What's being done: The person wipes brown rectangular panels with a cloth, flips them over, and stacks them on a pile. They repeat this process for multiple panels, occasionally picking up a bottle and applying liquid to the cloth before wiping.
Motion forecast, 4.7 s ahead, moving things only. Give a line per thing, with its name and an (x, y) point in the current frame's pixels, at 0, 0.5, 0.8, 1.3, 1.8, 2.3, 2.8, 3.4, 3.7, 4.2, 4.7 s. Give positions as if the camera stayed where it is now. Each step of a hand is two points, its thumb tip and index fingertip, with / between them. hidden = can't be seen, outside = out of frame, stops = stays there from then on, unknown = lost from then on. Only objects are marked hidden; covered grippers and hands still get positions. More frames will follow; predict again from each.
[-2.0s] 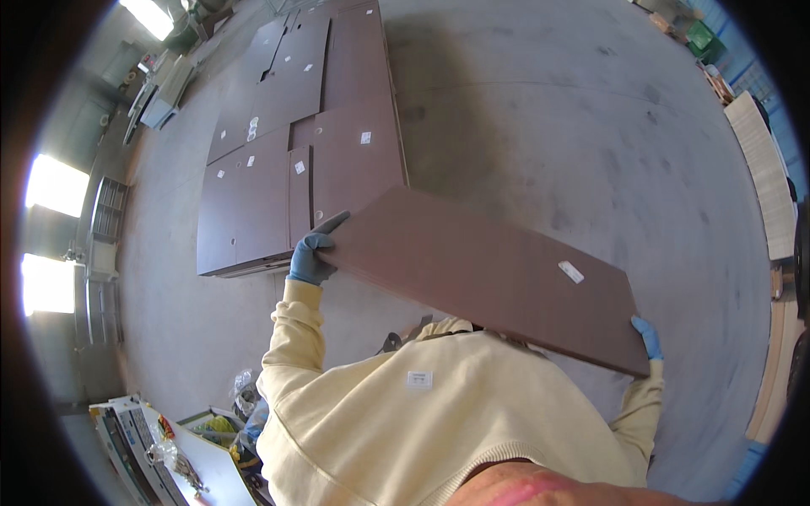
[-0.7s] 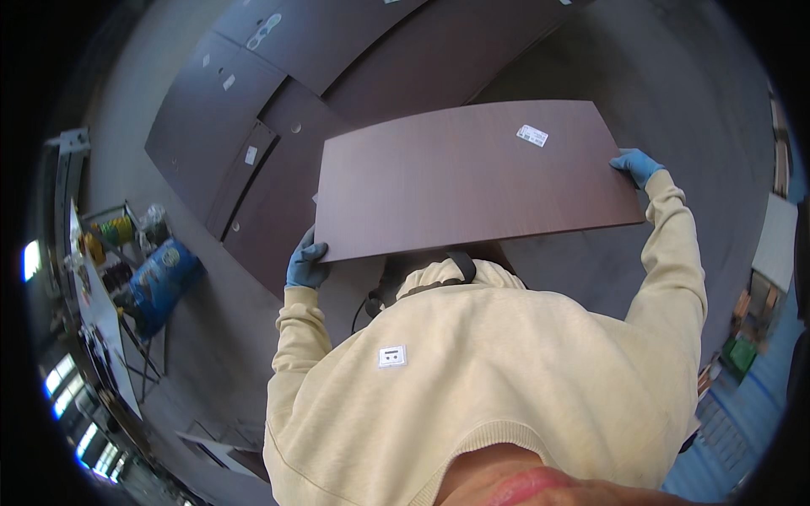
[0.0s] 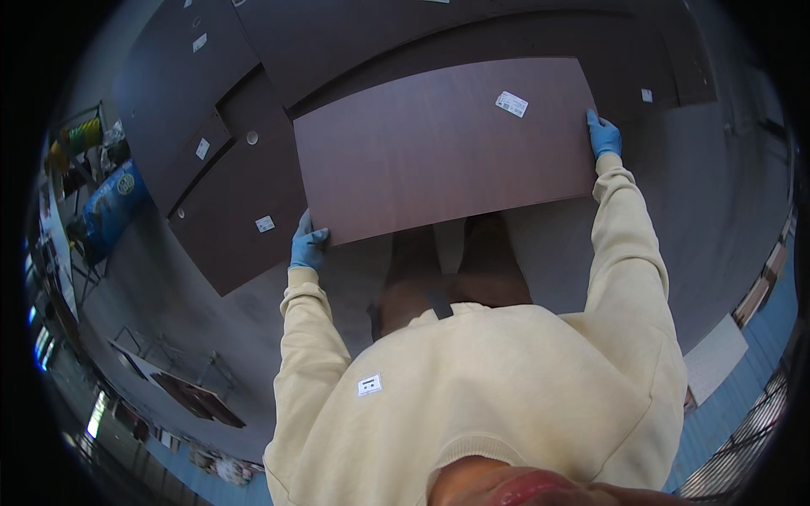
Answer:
brown rectangular panel with white label: (445, 145) (438, 123) (433, 127) (430, 128) (429, 130) (433, 140) (429, 135) (428, 134) (432, 136) (429, 137) (415, 128)
left hand: (325, 233)/(318, 203) (346, 223)/(328, 219) (365, 228)/(373, 224) (360, 226)/(366, 222) (357, 227)/(363, 222) (356, 229)/(362, 223) (348, 230)/(356, 223) (349, 230)/(357, 224) (351, 230)/(357, 225) (355, 218)/(347, 229) (504, 209)/(507, 179)
right hand: (588, 111)/(596, 119) (562, 83)/(567, 94) (557, 87)/(566, 95) (557, 91)/(575, 81) (538, 93)/(567, 83) (558, 117)/(588, 116) (547, 148)/(544, 152) (547, 151)/(544, 153) (548, 148)/(544, 151) (547, 148)/(541, 150) (535, 148)/(529, 161)

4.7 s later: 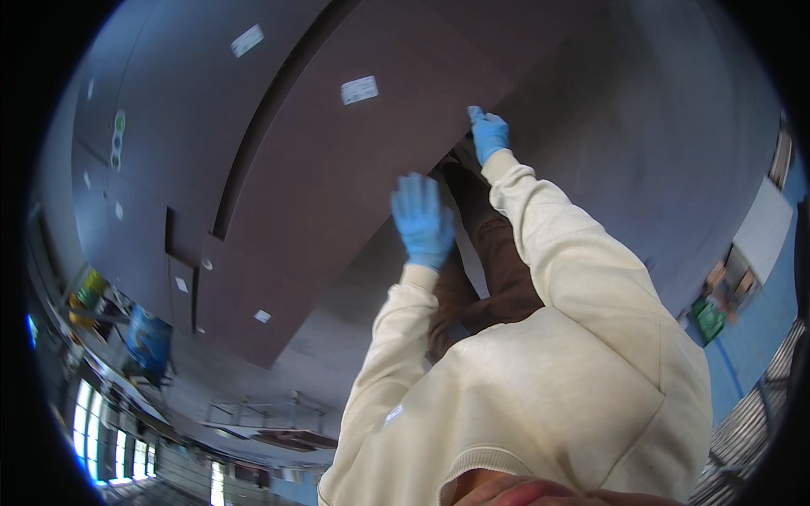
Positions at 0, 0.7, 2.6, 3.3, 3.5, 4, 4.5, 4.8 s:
brown rectangular panel with white label: (332, 158) (338, 142) (328, 155) (328, 155) (328, 155) hidden hidden hidden
left hand: (452, 210)/(437, 179) (428, 169)/(392, 119) (461, 279)/(448, 272) (346, 421)/(349, 406) (325, 425)/(324, 416) (383, 414)/(388, 406) (320, 422)/(323, 419) (287, 434)/(288, 429)
right hand: (469, 107)/(471, 123) (487, 93)/(483, 107) (475, 178)/(470, 176) (337, 406)/(340, 396) (301, 403)/(306, 393) (291, 428)/(290, 419) (266, 411)/(265, 404) (249, 399)/(248, 393)

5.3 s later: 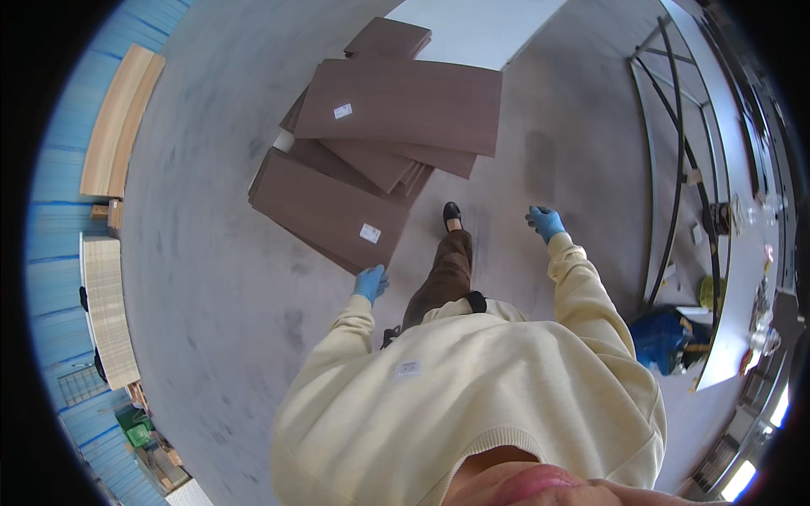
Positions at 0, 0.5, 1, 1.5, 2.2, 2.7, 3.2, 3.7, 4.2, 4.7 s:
brown rectangular panel with white label: (402, 105) (405, 106) (409, 117) (413, 115) (432, 111) (440, 118) (440, 114) (452, 109) (507, 91) (582, 86)
brown rectangular panel with drilled holes: (424, 154) (424, 154) (424, 154) (424, 154) (424, 154) (424, 154) (424, 154) (447, 117) (512, 81) (593, 77)
left hand: (381, 265)/(385, 269) (372, 151)/(371, 162) (352, 148)/(354, 159) (353, 145)/(352, 154) (331, 102)/(320, 115) (342, 101)/(320, 113) (356, 78)/(337, 92) (358, 66)/(346, 78) (393, 23)/(382, 36) outside
right hand: (528, 207)/(528, 210) (500, 146)/(506, 149) (499, 172)/(497, 178) (504, 144)/(500, 152) (531, 140)/(529, 153) (534, 144)/(532, 163) (544, 142)/(539, 156) (546, 142)/(544, 161) (608, 133)/(605, 161) (674, 194)/(658, 224)

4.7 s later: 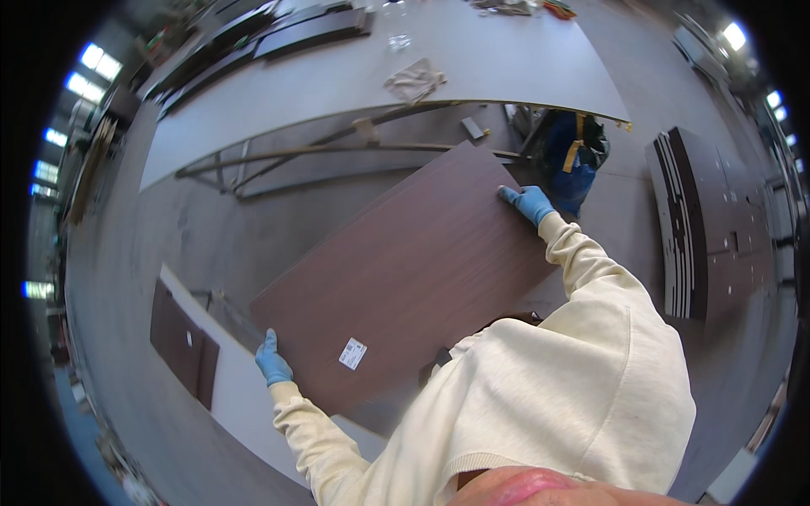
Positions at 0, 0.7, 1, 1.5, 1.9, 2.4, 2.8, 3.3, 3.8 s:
brown rectangular panel with white label: (411, 278) (491, 48) (508, 51) (529, 75) (526, 75) (545, 57) (553, 52) (528, 34) (386, 129)
brown rectangular panel with drilled holes: (404, 269) (493, 27) (510, 33) (529, 53) (524, 53) hidden hidden hidden (535, 10)
left hand: (269, 329)/(273, 335) (374, 39)/(372, 45) (400, 48)/(398, 53) (392, 75)/(386, 90) (408, 69)/(388, 94) (409, 60)/(398, 85) (421, 45)/(410, 70) (375, 31)/(369, 57) (219, 200)/(215, 226)
right hand: (501, 189)/(516, 196) (574, 48)/(587, 65) (576, 38)/(588, 53) (602, 50)/(616, 65) (613, 56)/(626, 70) (626, 28)/(636, 45) (638, 21)/(636, 33) (631, 19)/(627, 30) (496, 33)/(502, 53)

